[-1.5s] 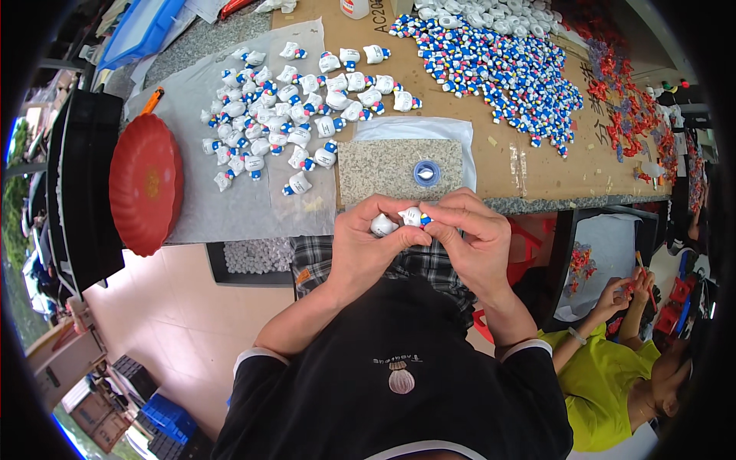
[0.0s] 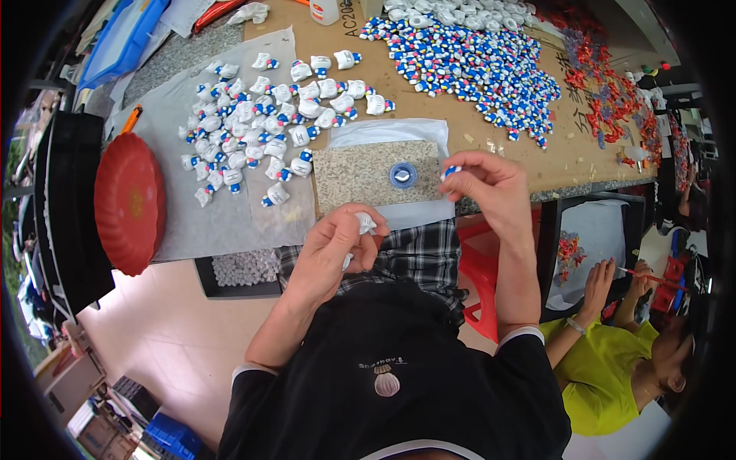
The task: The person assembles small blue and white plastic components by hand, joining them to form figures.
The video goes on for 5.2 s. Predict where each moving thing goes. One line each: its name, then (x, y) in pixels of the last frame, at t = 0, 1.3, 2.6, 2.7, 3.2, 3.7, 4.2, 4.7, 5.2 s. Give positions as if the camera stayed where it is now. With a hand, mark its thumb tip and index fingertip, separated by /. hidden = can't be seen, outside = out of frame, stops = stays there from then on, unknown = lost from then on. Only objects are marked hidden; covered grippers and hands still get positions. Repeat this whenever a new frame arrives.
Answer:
white figure head: (365, 223) (380, 219) (340, 210) (341, 208) (343, 208) hidden hidden hidden hidden
blue figure body: (450, 172) (407, 205) (362, 222) (359, 221) (362, 222) hidden hidden hidden hidden
white figure head: (346, 262) hidden hidden hidden hidden hidden (301, 226) (346, 227) (394, 240)
left hand: (356, 214)/(379, 211) (385, 227)/(381, 206) (341, 211)/(347, 200) (343, 210)/(349, 200) (340, 209)/(342, 189) (242, 122)/(228, 105) (285, 216)/(300, 201) (335, 227)/(353, 209) (404, 240)/(413, 232)
right hand: (451, 177)/(447, 163) (415, 206)/(409, 193) (368, 228)/(361, 218) (368, 224)/(360, 215) (379, 226)/(374, 210) (496, 121)/(510, 102) (490, 120)/(496, 105) (500, 116)/(505, 111) (420, 245)/(426, 231)

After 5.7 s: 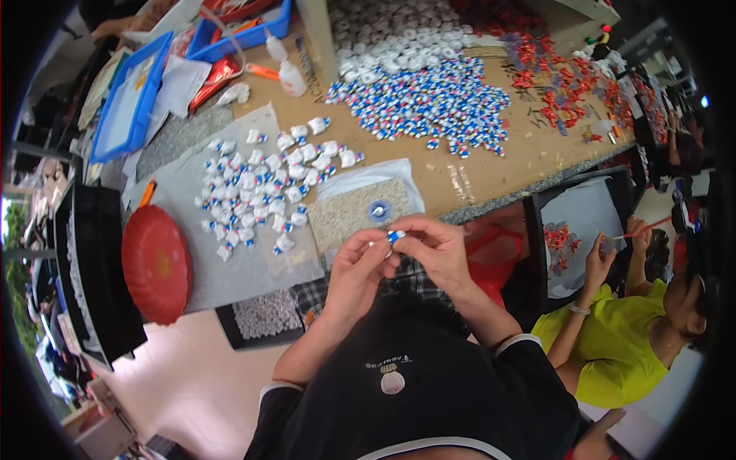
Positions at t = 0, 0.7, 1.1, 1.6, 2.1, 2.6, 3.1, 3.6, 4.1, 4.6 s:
white figure head: hidden hidden (359, 250) (353, 253) (367, 238) (368, 241) (375, 241) (361, 239) hidden hidden
blue figure body: (394, 237) (379, 244) (386, 204) (382, 211) (386, 234) (380, 245) (386, 242) (372, 240) hidden hidden
left hand: (378, 243)/(383, 235) (366, 248)/(375, 243) (353, 254)/(360, 230) (352, 257)/(351, 239) (365, 245)/(366, 224) (372, 251)/(367, 228) (376, 251)/(374, 231) (362, 246)/(361, 229) (257, 179)/(245, 169) (389, 59)/(385, 35)
right hand: (397, 243)/(391, 225) (387, 251)/(377, 244) (395, 214)/(391, 205) (391, 218)/(389, 209) (394, 236)/(388, 226) (383, 251)/(379, 238) (390, 246)/(385, 233) (376, 242)/(372, 229) (424, 148)/(432, 146) (411, 161)/(414, 152)

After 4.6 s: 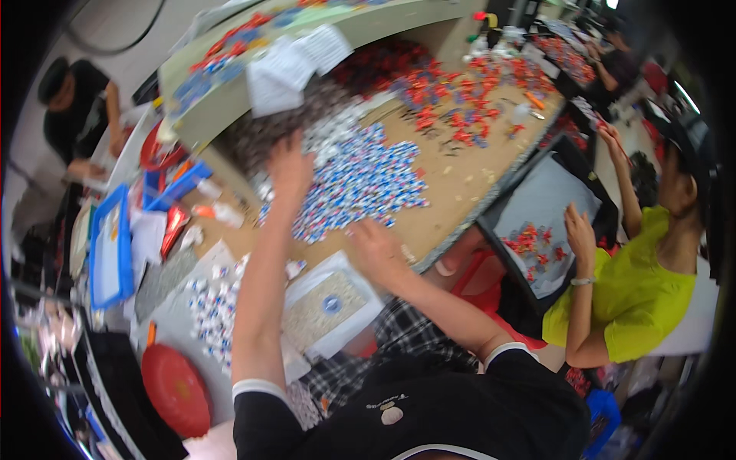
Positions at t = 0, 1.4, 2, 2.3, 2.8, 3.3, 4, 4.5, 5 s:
blue figure body: hidden hidden (352, 229) (360, 228) (346, 312) (333, 304) (334, 300) (334, 314) (333, 320)
handful of white figure heads: hidden hidden (275, 186) (291, 272) (338, 333) (335, 351) (331, 352) stops
left hand: (307, 152)/(295, 131) (292, 123)/(284, 121) (264, 164)/(279, 160) (275, 242)/(296, 227) (344, 313)/(353, 309) (312, 329)/(339, 317) (312, 333)/(329, 318) (327, 334)/(331, 314) (323, 332)/(328, 311)
right hand: (354, 239)/(353, 231) (347, 241)/(346, 234) (357, 233)/(354, 224) (365, 236)/(361, 221) (360, 314)/(348, 301) (353, 296)/(339, 291) (348, 292)/(339, 286) (352, 306)/(339, 301) (349, 312)/(337, 309)

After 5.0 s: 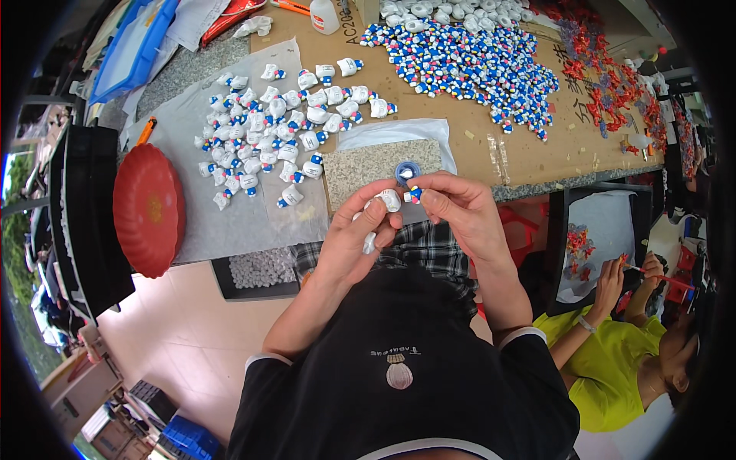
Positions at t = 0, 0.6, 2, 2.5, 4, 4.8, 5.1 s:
handful of white figure heads: (368, 230) (365, 220) (259, 207) (379, 237) (363, 219) (281, 206) (254, 201)
blue figure body: hidden hidden (507, 130) (419, 203) (404, 207) hidden hidden
left hand: (375, 201)/(391, 180) (394, 212)/(395, 188) (246, 174)/(257, 156) (404, 208)/(420, 199) (397, 224)/(391, 199) (240, 120)/(228, 115) (232, 159)/(249, 140)
right hand: (425, 196)/(411, 183) (414, 209)/(407, 192) (509, 138)/(507, 127) (424, 214)/(421, 188) (408, 212)/(403, 201) (499, 126)/(501, 115) (494, 118)/(493, 108)

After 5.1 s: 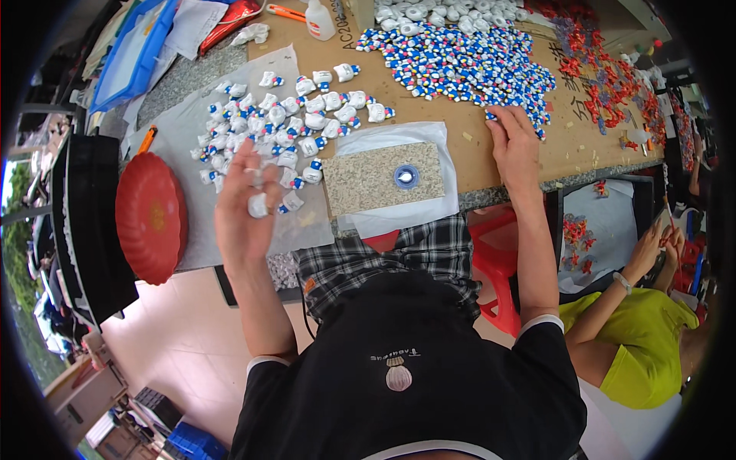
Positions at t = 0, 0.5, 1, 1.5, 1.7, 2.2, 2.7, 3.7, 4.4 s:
handful of white figure heads: (258, 205) (339, 257) hidden hidden hidden (250, 173) (233, 191) (375, 214) (387, 212)
blue figure body: (491, 115) (478, 127) (409, 178) (410, 197) (410, 201) (276, 132) hidden hidden hidden
white figure head: hidden (343, 210) (367, 202) (397, 199) (397, 204) (265, 141) hidden hidden hidden
blue figure body: hidden hidden hidden hidden hidden hidden (490, 118) (424, 176) (399, 212)
left hand: (236, 163)/(253, 144) (340, 208)/(356, 184) (367, 210)/(370, 187) (398, 212)/(396, 185) (401, 214)/(398, 188) (279, 148)/(266, 132) (213, 149)/(222, 138) (368, 217)/(375, 187) (392, 225)/(380, 200)
right hand: (495, 120)/(494, 110) (482, 132)/(483, 123) (418, 182)/(415, 171) (418, 194)/(410, 186) (411, 202)/(406, 192) (466, 121)/(468, 106) (485, 123)/(485, 112) (431, 178)/(422, 164) (401, 215)/(394, 202)

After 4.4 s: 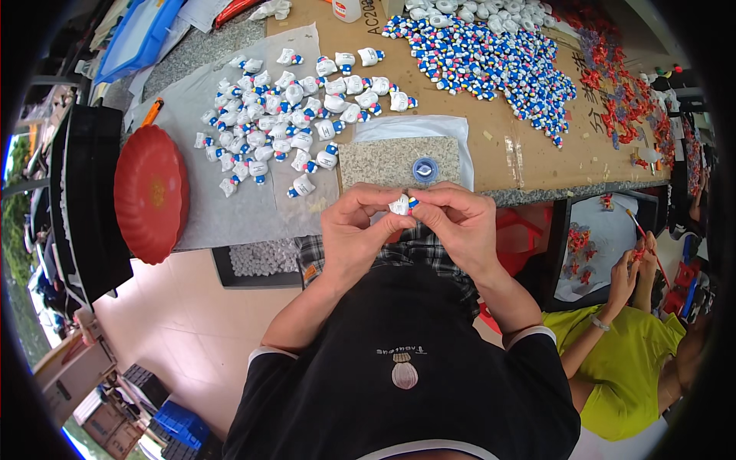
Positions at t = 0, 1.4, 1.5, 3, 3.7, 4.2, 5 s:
handful of white figure heads: hidden hidden hidden (377, 223) (392, 217) (392, 215) (255, 142)
blue figure body: hidden (473, 100) (473, 100) (425, 170) (436, 188) (418, 202) hidden
left hand: (405, 219)/(395, 193) (495, 4)/outside outside (365, 194)/(389, 180) (386, 201)/(397, 178) (406, 212)/(404, 188) (235, 115)/(248, 108)
right hand: (415, 210)/(409, 196) (474, 111)/(478, 100) (473, 110)/(477, 98) (439, 173)/(432, 163) (451, 192)/(436, 177) (421, 208)/(416, 193) (476, 98)/(483, 90)

